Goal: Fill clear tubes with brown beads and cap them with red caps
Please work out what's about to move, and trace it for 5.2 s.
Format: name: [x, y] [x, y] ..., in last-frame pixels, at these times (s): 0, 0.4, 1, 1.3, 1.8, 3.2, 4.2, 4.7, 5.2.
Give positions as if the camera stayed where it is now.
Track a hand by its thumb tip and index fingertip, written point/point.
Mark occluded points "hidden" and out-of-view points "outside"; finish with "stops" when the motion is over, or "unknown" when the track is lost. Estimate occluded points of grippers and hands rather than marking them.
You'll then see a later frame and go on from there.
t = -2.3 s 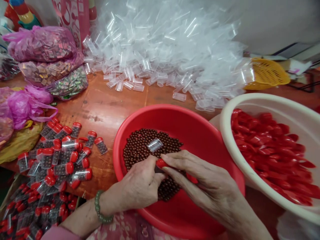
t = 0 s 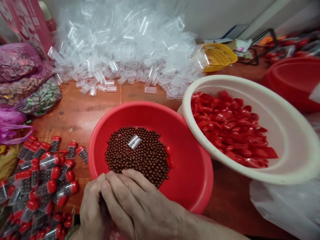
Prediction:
clear plastic tube: [134, 141] [133, 143] hidden hidden hidden [139, 137] hidden hidden [124, 151]
left hand: [107, 192]/[109, 185] [33, 168]/[29, 151] [97, 153]/[95, 136] [98, 156]/[98, 139] [124, 168]/[130, 166] [127, 152]/[128, 139] [122, 145]/[128, 138] [110, 138]/[117, 130] [128, 158]/[132, 144]
right hand: [114, 212]/[97, 189] [133, 139]/[134, 133] [109, 146]/[110, 141] [107, 168]/[104, 161] [140, 154]/[142, 151] [138, 146]/[136, 137] [141, 133]/[138, 135] [118, 162]/[115, 158] [127, 158]/[119, 159]

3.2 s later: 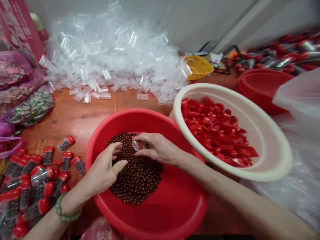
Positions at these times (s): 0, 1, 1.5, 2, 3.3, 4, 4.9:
clear plastic tube: [138, 144] hidden hidden [121, 161] [112, 174] [108, 174] [115, 185]
red cap: [163, 159] [163, 159] [163, 159] [163, 159] [136, 173] [133, 182] [137, 179]
left hand: [127, 160]/[127, 146] [122, 153]/[127, 146] [109, 147]/[116, 139] [130, 167]/[132, 152] [127, 172]/[128, 167] [125, 171]/[123, 167] [133, 183]/[134, 184]
right hand: [138, 153]/[134, 144] [138, 139]/[136, 141] [118, 171]/[114, 166] [129, 168]/[120, 169] [139, 178]/[135, 170] [130, 179]/[132, 166] [138, 179]/[135, 161]

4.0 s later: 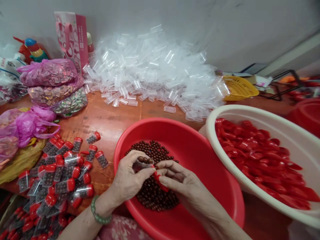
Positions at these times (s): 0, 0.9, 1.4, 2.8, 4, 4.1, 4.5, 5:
clear plastic tube: [143, 165] [151, 178] [153, 172] [155, 176] [154, 170] stops
red cap: [161, 180] [166, 179] [167, 178] [164, 166] [161, 163] [159, 162] [154, 160] [152, 160]
left hand: [155, 169]/[152, 165] [162, 181]/[162, 182] [164, 179]/[162, 174] [165, 181]/[160, 183] [163, 178]/[169, 171] [163, 179]/[170, 167] [161, 170]/[156, 176] [150, 164]/[151, 177]
right hand: [159, 176]/[158, 167] [167, 178]/[162, 164] [171, 174]/[171, 173] [162, 168]/[161, 162] [158, 164]/[159, 160] [156, 165]/[157, 161] [142, 182]/[146, 153] [141, 173]/[140, 151]

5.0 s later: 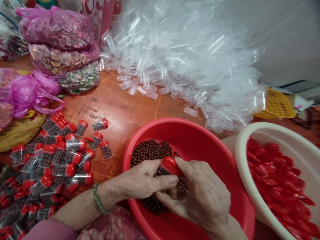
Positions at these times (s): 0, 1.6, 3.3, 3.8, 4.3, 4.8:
clear plastic tube: [164, 173] [151, 186] [89, 135] stops
red cap: [170, 165] [149, 174] [93, 140] stops
clear plastic tube: hidden hidden hidden [153, 156] [146, 173] [146, 175]
left hand: [188, 179]/[173, 188] [143, 173]/[149, 165] unknown
right hand: [158, 178]/[169, 156] [163, 193]/[165, 172] unknown

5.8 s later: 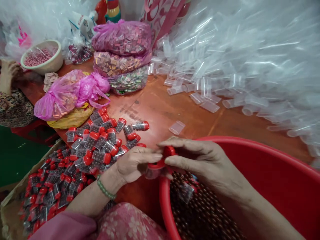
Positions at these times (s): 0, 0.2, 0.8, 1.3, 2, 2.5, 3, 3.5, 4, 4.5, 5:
bead-filled tube with red flip cap: [155, 169] [156, 164] [165, 162] [169, 166] [184, 165] [177, 162] [193, 173] [215, 194] [227, 204] [223, 202] [228, 212]
left hand: [161, 156]/[166, 164] [165, 169]/[169, 168] [187, 173]/[187, 181] [167, 141]/[187, 176] [169, 135]/[177, 172] [184, 158]/[188, 175] [200, 185]/[202, 160] [199, 190]/[227, 176] [211, 198]/[249, 188] [220, 212]/[246, 184] [233, 236]/[231, 206]
right hand: [163, 158]/[157, 147] [164, 154]/[168, 145] [159, 174]/[160, 146] [170, 172]/[168, 140] [177, 172]/[184, 142] [186, 171]/[177, 149] [223, 166]/[191, 147] [249, 148]/[180, 151] [254, 169]/[200, 167] [268, 163]/[200, 166] [265, 171]/[203, 176]

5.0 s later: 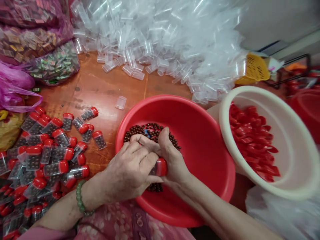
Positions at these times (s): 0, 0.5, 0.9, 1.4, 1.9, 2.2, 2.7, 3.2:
bead-filled tube with red flip cap: [156, 167] [154, 168] [149, 163] [162, 195] [158, 188] [154, 184] [145, 176] [153, 174]
left hand: [164, 181]/[159, 157] [160, 179]/[155, 158] [162, 177]/[156, 154] [171, 203]/[163, 202] [155, 182]/[165, 207] [148, 174]/[163, 197] [138, 152]/[162, 182] [141, 148]/[160, 187]
right hand: [163, 126]/[137, 147] [154, 132]/[136, 145] [164, 157]/[146, 143] [164, 199]/[150, 190] [160, 182]/[153, 184] [158, 181]/[146, 175] [142, 210]/[144, 154] [141, 175]/[149, 152]

